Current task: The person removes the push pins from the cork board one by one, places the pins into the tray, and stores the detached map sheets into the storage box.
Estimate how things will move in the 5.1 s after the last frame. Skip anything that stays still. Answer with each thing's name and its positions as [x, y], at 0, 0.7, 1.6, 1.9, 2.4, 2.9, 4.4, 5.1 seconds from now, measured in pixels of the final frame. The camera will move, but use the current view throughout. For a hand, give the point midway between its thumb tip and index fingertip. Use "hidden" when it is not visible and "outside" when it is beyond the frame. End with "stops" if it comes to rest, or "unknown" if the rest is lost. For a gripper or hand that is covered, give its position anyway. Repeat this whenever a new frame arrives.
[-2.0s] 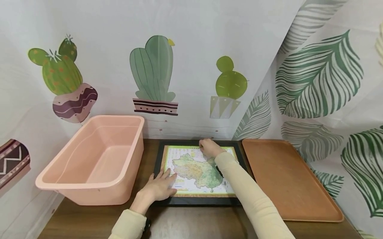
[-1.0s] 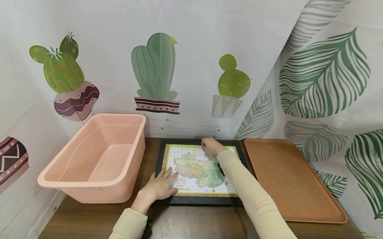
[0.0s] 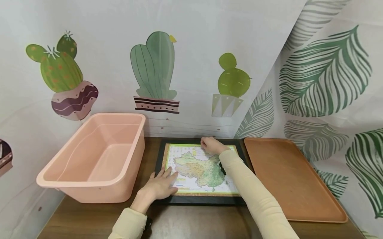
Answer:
small push pin: [202, 145] [205, 143] [228, 145] [236, 147] [253, 153] [269, 160] [284, 169] [282, 169]
right hand: [203, 147] [206, 145] [230, 148] [240, 151] [255, 155] [272, 161] [287, 171] [285, 166]

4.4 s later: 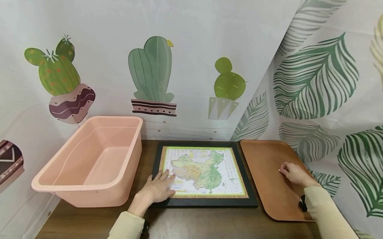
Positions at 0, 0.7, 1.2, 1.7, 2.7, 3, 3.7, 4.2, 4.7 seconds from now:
right hand: [282, 172] [280, 167] [274, 154] [263, 152] [246, 152] [244, 153] [241, 155] unknown

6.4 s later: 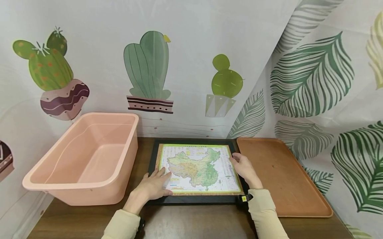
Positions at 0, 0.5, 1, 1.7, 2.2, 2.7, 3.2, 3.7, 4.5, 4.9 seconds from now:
green-bordered map sheet: [197, 167] [197, 167] [196, 168] [197, 168] [197, 167] [198, 166] [197, 165] [198, 164] [200, 160] [200, 159]
right hand: [233, 156] [234, 154] [236, 155] [233, 156] [233, 157] [233, 156] [233, 154] [233, 152] [236, 147] [236, 146]

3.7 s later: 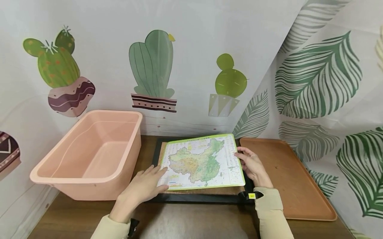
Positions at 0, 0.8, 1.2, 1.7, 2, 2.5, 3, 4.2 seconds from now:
green-bordered map sheet: [200, 163] [202, 159] [202, 158] [202, 157] [203, 156] [203, 155] [203, 154] [207, 143]
left hand: [168, 178] [154, 179] [142, 181] [119, 179] [109, 176] [99, 175] [89, 175] [84, 184]
right hand: [236, 152] [238, 147] [239, 146] [239, 145] [240, 144] [240, 143] [241, 142] [241, 131]

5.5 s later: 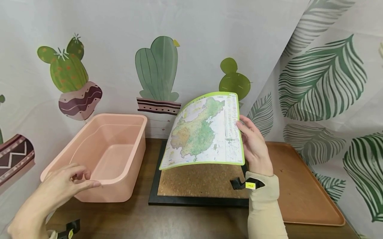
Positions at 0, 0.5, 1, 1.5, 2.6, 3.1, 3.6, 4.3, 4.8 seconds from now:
green-bordered map sheet: [200, 131] [192, 122] [180, 112] [165, 111] [133, 130] [127, 140] [125, 144] [125, 148] [124, 150]
right hand: [238, 119] [233, 109] [222, 100] [206, 102] [163, 116] [151, 125] [148, 129] [147, 133] [147, 134]

